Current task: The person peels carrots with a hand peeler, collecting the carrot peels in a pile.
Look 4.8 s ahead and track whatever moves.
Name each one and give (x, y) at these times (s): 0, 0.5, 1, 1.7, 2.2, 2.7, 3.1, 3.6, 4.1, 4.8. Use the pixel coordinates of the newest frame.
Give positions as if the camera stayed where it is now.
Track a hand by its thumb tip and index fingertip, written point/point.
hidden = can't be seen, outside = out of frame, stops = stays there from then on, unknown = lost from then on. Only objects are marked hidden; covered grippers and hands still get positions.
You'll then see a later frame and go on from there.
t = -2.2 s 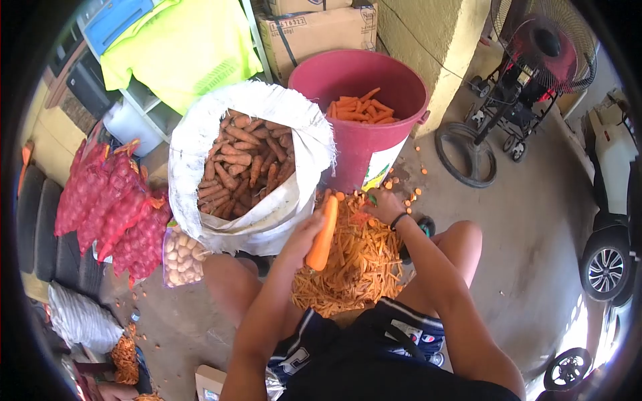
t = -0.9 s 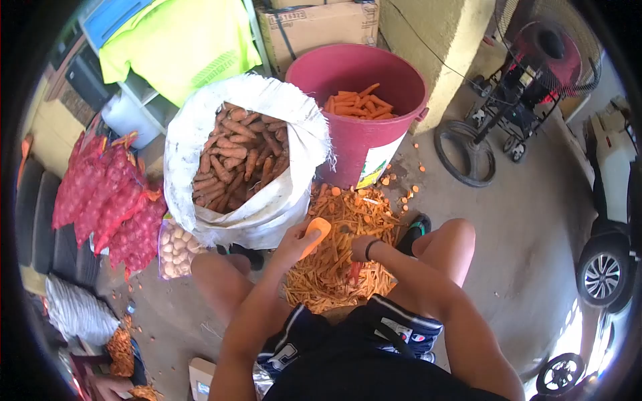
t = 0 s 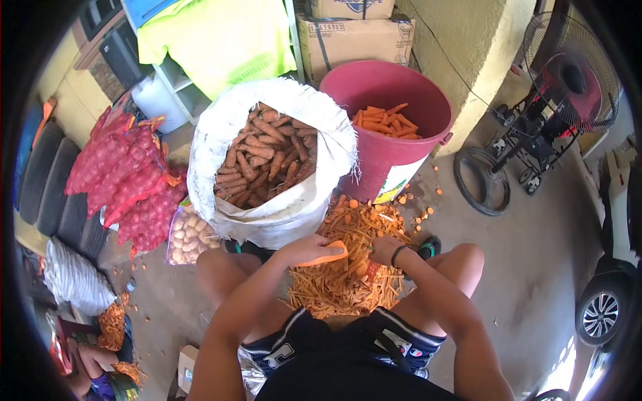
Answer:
large carrot: (325, 254) (388, 88) hidden hidden hidden hidden hidden hidden hidden hidden
short carrot: hidden hidden (299, 189) (313, 199) (340, 218) (330, 224) (337, 230) (332, 231) (333, 236) (330, 239)
orange Y-shaped peeler: (370, 272) (372, 277) (368, 287) (360, 251) (347, 241) (357, 234) (363, 212) (356, 217) (350, 225) (359, 208)
green-handled knife: hidden (369, 259) (362, 266) (367, 233) (358, 225) (373, 219) (387, 200) (382, 208) (373, 213) (388, 200)
left hand: (341, 251)/(335, 252) (325, 169)/(323, 154) (325, 212)/(324, 204) (311, 196)/(314, 185) (349, 222)/(344, 216) (329, 209)/(334, 208) (337, 215)/(344, 217) (332, 214)/(341, 218) (331, 218)/(339, 223) (329, 220)/(340, 227)
right hand: (371, 258)/(377, 250) (368, 267)/(372, 259) (363, 274)/(366, 264) (361, 240)/(367, 230) (354, 228)/(359, 221) (359, 235)/(369, 217) (367, 212)/(378, 195) (360, 216)/(371, 200) (355, 225)/(363, 206) (369, 208)/(381, 193)

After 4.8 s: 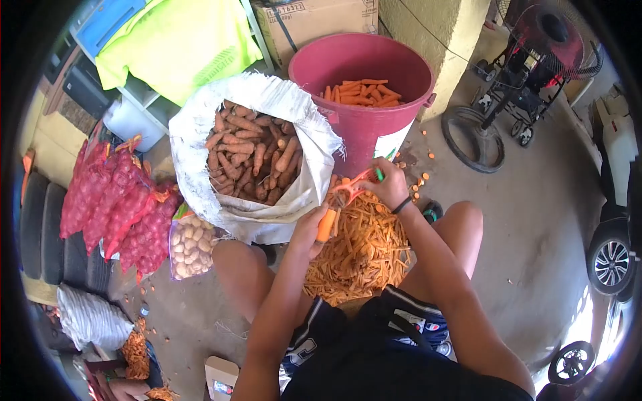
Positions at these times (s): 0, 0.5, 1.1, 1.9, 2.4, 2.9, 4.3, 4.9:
short carrot: (326, 225) (327, 220) (326, 220) (329, 205) (330, 204) (331, 215) hidden hidden
carrot: (287, 154) (287, 154) (287, 154) (287, 154) (287, 154) hidden (331, 199) (322, 211)
orange Y-shaped peeler: (350, 187) (338, 219) (335, 224) (360, 205) (342, 225) (369, 255) (349, 225) (345, 221)
green-handled knife: (379, 173) (358, 200) (356, 205) (375, 190) (352, 205) hidden (361, 204) (366, 200)
left hand: (321, 205)/(333, 210) (321, 198)/(333, 204) (321, 197)/(332, 204) (321, 200)/(326, 196) (339, 202)/(338, 203) (336, 211)/(338, 215) (339, 198)/(338, 195) (318, 197)/(323, 190)
right hand: (361, 185)/(371, 167) (346, 207)/(350, 186) (342, 219)/(348, 197) (368, 193)/(372, 187) (347, 208)/(348, 202) (367, 239)/(371, 237) (355, 206)/(358, 202) (349, 217)/(353, 192)

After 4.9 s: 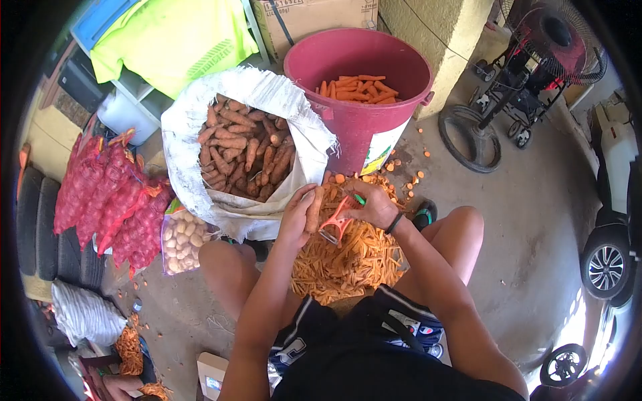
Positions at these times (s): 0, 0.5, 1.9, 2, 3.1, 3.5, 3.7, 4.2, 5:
carrot: (314, 210) (319, 213) (318, 215) (320, 214) (324, 217) (322, 225) (321, 218) (320, 207) (336, 206)
orange Y-shaped peeler: (337, 221) (338, 206) (341, 201) (330, 221) (332, 224) (339, 210) (344, 202) (353, 202) (355, 232)
green-handled knife: (359, 199) (364, 192) (369, 189) (355, 206) (357, 206) (365, 196) (372, 190) (369, 188) (356, 210)
left hand: (310, 195)/(316, 188) (316, 196)/(325, 192) (319, 196)/(328, 193) (320, 193)/(329, 191) (322, 196)/(331, 196) (323, 199)/(331, 203) (321, 195)/(331, 198) (312, 186)/(324, 188) (342, 204)/(341, 205)
right hand: (341, 216)/(346, 191) (343, 205)/(349, 184) (350, 196)/(359, 178) (339, 213)/(346, 193) (339, 219)/(345, 196) (348, 204)/(355, 187) (350, 199)/(362, 180) (360, 193)/(365, 182) (355, 216)/(361, 212)

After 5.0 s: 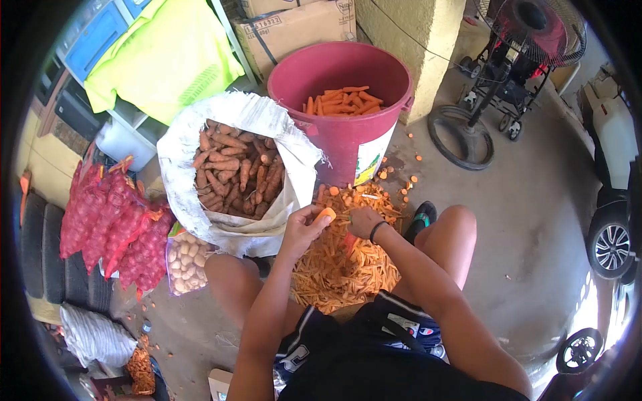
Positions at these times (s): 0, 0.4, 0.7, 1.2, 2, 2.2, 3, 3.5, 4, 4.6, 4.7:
carrot: (322, 218) (314, 96) hidden hidden hidden hidden hidden hidden hidden hidden hidden
carrot: hidden hidden hidden (252, 181) (314, 221) (314, 216) (312, 226) (311, 237) (308, 231) stops
orange Y-shaped peeler: (349, 242) (351, 261) (358, 257) (351, 238) (333, 237) (351, 238) (317, 238) (337, 193) (322, 231) (337, 195) (323, 229)
green-handled knife: (348, 221) (350, 238) (352, 233) (347, 217) (338, 219) (350, 216) (340, 216) (365, 177) (343, 213) (366, 181) (345, 211)
left hand: (329, 216)/(329, 216) (280, 114)/(292, 116) (259, 150)/(255, 153) (244, 181)/(253, 180) (324, 219)/(323, 214) (320, 216)/(321, 210) (305, 212)/(313, 206) (307, 217)/(314, 214) (303, 209)/(313, 206) stops
right hand: (347, 226)/(353, 222) (351, 245)/(358, 241) (354, 242)/(355, 234) (350, 223)/(350, 215) (337, 223)/(339, 215) (349, 227)/(354, 216) (327, 227)/(327, 207) (347, 189)/(354, 170) (328, 229)/(329, 209) (345, 195)/(353, 177) (329, 227)/(332, 206)

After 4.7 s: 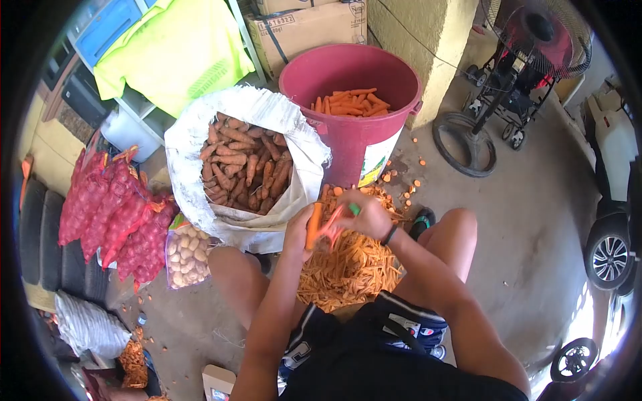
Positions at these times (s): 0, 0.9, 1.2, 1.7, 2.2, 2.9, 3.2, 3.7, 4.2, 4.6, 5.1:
carrot: (313, 227) (317, 234) (317, 236) (314, 231) (318, 236) (314, 225) (323, 215) (317, 159) hidden hidden hidden
orange Y-shaped peeler: (331, 226) (343, 192) (339, 201) (337, 209) (333, 222) (340, 227) (332, 233) (355, 256) (349, 250) (354, 240) (366, 238)
green-handled knife: (353, 209) (372, 180) (366, 187) (365, 194) (355, 206) (352, 209) (341, 216) (353, 234) (351, 231) (356, 222) (369, 219)
left hand: (312, 206)/(323, 206) (313, 214)/(325, 217) (313, 215)/(324, 219) (310, 210)/(321, 213) (316, 213)/(326, 216) (320, 221)/(322, 210) (331, 218)/(329, 213) (304, 155)/(315, 155) (274, 188)/(269, 181) (282, 186)/(285, 186) (279, 179)/(275, 172)
right hand: (336, 224)/(340, 203) (350, 193)/(362, 176) (347, 196)/(358, 180) (343, 206)/(352, 187) (339, 216)/(345, 194) (346, 212)/(346, 206) (338, 218)/(338, 210) (356, 244)/(357, 232) (354, 239)/(351, 230) (358, 230)/(355, 220) (373, 228)/(369, 218)

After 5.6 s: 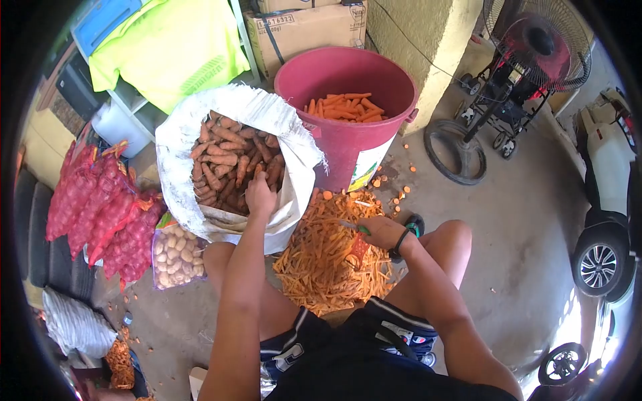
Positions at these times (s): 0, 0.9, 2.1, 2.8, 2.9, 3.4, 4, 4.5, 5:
long carrot: (260, 174) (313, 216) (312, 233) (310, 226) (312, 231) (309, 235) (305, 227) (308, 232) (309, 236)
orange Y-shaped peeler: (358, 250) (330, 233) (340, 192) (319, 234) (327, 219) (341, 193) (318, 235) (321, 229) (336, 200)
green-handled knife: (361, 229) (340, 214) (369, 181) (342, 218) (353, 202) (372, 182) (342, 220) (345, 215) (366, 188)
left hand: (272, 186)/(266, 179) (326, 214)/(324, 211) (311, 217)/(318, 207) (309, 209)/(317, 200) (312, 215)/(320, 207) (309, 219)/(318, 211) (305, 207)/(314, 201) (305, 210)/(314, 204) (309, 215)/(318, 210)
right hand: (365, 238)/(361, 229) (335, 218)/(336, 211) (350, 190)/(359, 171) (326, 233)/(330, 212) (334, 215)/(342, 193) (350, 190)/(361, 172) (327, 227)/(332, 204) (327, 227)/(331, 207) (345, 197)/(355, 180)

